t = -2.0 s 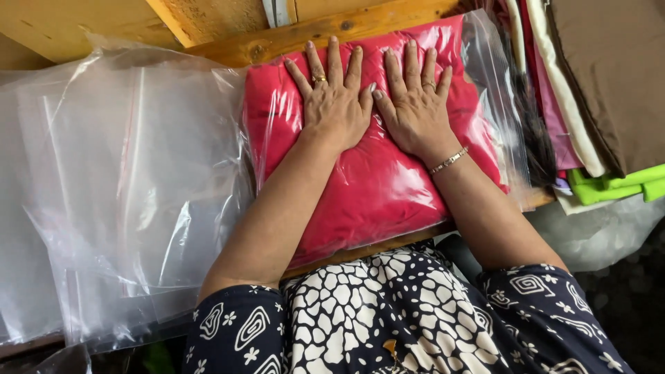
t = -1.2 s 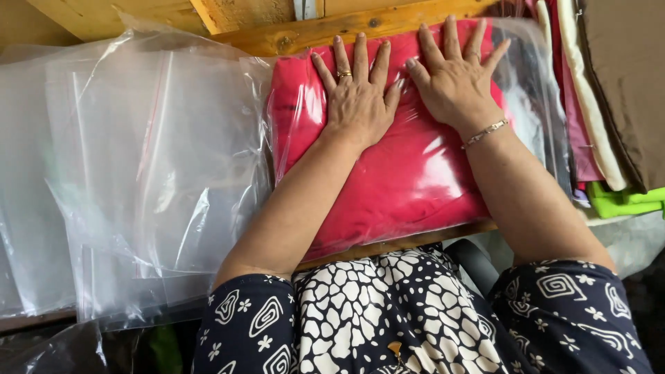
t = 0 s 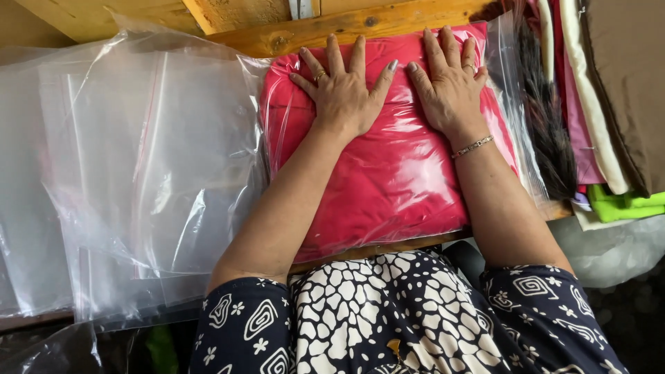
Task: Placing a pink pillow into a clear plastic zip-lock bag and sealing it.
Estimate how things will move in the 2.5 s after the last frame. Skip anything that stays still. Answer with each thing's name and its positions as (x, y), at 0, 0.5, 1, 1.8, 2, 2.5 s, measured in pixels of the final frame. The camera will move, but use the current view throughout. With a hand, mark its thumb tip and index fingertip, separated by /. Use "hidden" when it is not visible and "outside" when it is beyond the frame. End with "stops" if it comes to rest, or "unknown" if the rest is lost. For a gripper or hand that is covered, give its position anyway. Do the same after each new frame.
pink pillow in clear zip-lock bag: (390, 143) (390, 143) (390, 136) (390, 143) (383, 126) (390, 134)
left hand: (391, 65)/(355, 35) (358, 80)/(312, 41) (348, 84)/(312, 47) (443, 92)/(407, 25) (559, 110)/(537, 21) (408, 84)/(374, 40)

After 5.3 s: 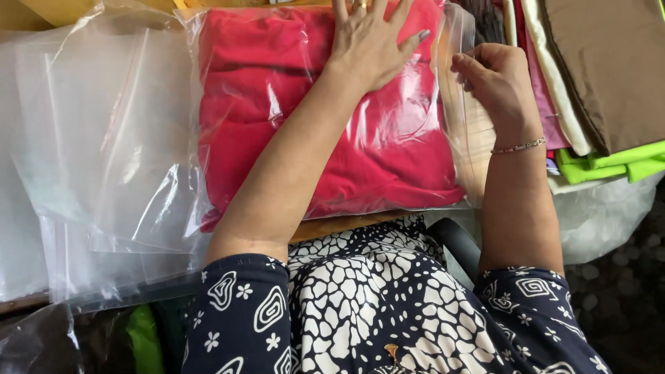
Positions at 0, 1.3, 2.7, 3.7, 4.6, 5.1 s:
right hand: (455, 55)/(454, 69) (463, 42)/(478, 53) outside/(383, 16) (455, 154)/(438, 125) (480, 168)/(477, 199) (458, 180)/(469, 164)

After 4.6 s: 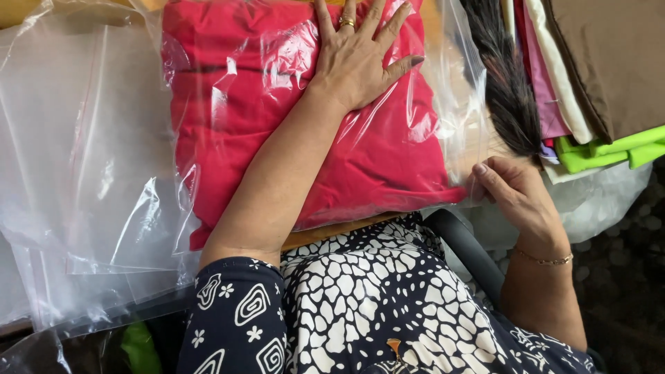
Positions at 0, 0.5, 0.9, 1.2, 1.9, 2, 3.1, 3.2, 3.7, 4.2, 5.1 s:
pink pillow in clear zip-lock bag: (310, 116) (310, 117) (312, 118) (313, 118) (319, 121) (318, 119) (317, 118) (316, 114) (319, 120) (317, 118) (355, 114)
dark feather duster: (501, 75) (501, 75) (506, 64) (505, 61) (379, 40) (443, 26) (481, 61) (516, 50) (518, 57) stops
left hand: (422, 57)/outside (447, 33)/outside (441, 112)/(421, 50) (445, 118)/(421, 52) (446, 135)/(439, 118) (453, 140)/(461, 93) (432, 115)/(407, 24) (439, 108)/(423, 24) (448, 93)/(425, 56) (450, 89)/(438, 48) (385, 34)/(326, 15)
right hand: (477, 164)/(474, 196) (454, 176)/(465, 158) (497, 127)/(521, 106) (511, 123)/(527, 112) (464, 91)/(452, 85) (503, 84)/(501, 84) (506, 139)/(503, 131) (536, 131)/(537, 133) (466, 101)/(464, 118) (451, 81)/(455, 58) (489, 72)/(483, 42)

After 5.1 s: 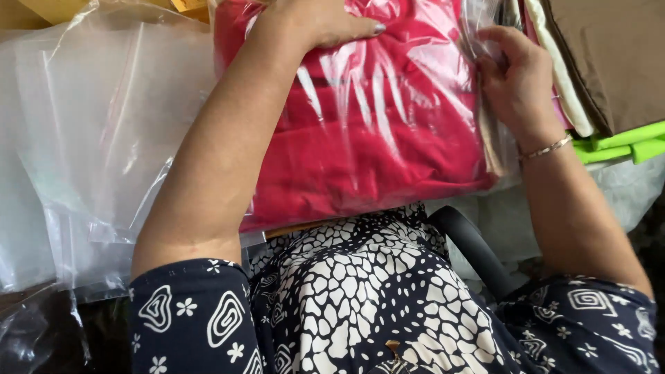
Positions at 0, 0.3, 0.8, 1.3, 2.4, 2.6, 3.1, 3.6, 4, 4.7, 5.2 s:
pink pillow in clear zip-lock bag: (359, 104) (402, 107) (342, 122) (338, 112) (344, 90) (341, 91) (336, 85) (335, 90) (331, 87) (340, 88) (346, 83)
left hand: (385, 25)/(334, 12) (395, 24)/(341, 25) unknown
right hand: (486, 65)/(479, 37) (528, 13)/(544, 16) (450, 26)/(438, 2) (446, 27)/(440, 5) (454, 4)/(453, 10) (452, 10)/(452, 12) outside outside outside (410, 30)/(415, 25) (440, 50)/(427, 37)

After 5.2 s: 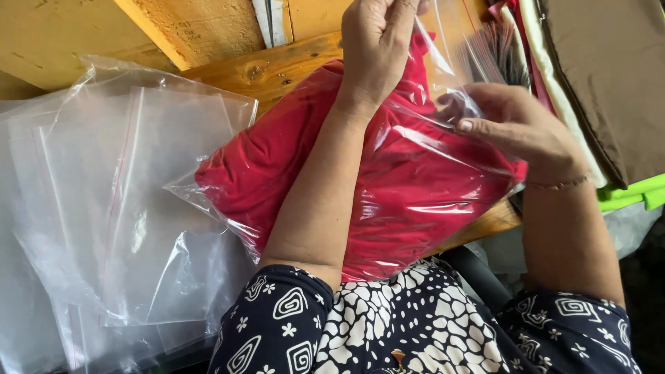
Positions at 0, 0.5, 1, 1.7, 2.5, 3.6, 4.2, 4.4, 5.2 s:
pink pillow in clear zip-lock bag: (366, 161) (365, 160) (362, 160) (361, 158) (352, 158) (348, 164) stops
left hand: outside/(425, 14) outside/(371, 36) outside/(372, 37) outside/(385, 34) outside (428, 15)/(424, 31) (433, 13)/(431, 21) (434, 13)/(428, 29) (441, 30)/(434, 41)
right hand: (463, 129)/(444, 107) (517, 169)/(535, 159) (501, 182)/(531, 187) (497, 190)/(519, 182) outside (423, 42)/(448, 40) (431, 42)/(445, 44) (435, 31)/(444, 37) (431, 39)/(445, 43)

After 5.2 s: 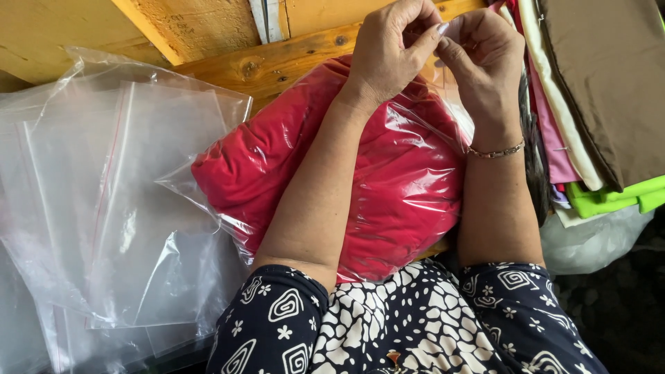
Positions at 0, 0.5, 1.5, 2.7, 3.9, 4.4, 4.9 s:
left hand: (443, 26)/(436, 38) (430, 40)/(432, 8) (438, 28)/(432, 38) (445, 36)/(440, 43) (438, 44)/(425, 49) (444, 44)/(420, 50) (443, 36)/(426, 47)
right hand: (432, 36)/(447, 40) (440, 36)/(455, 32) (442, 42)/(453, 32) (435, 44)/(444, 47) (439, 51)/(443, 52) (432, 49)/(448, 55) (428, 43)/(448, 48)

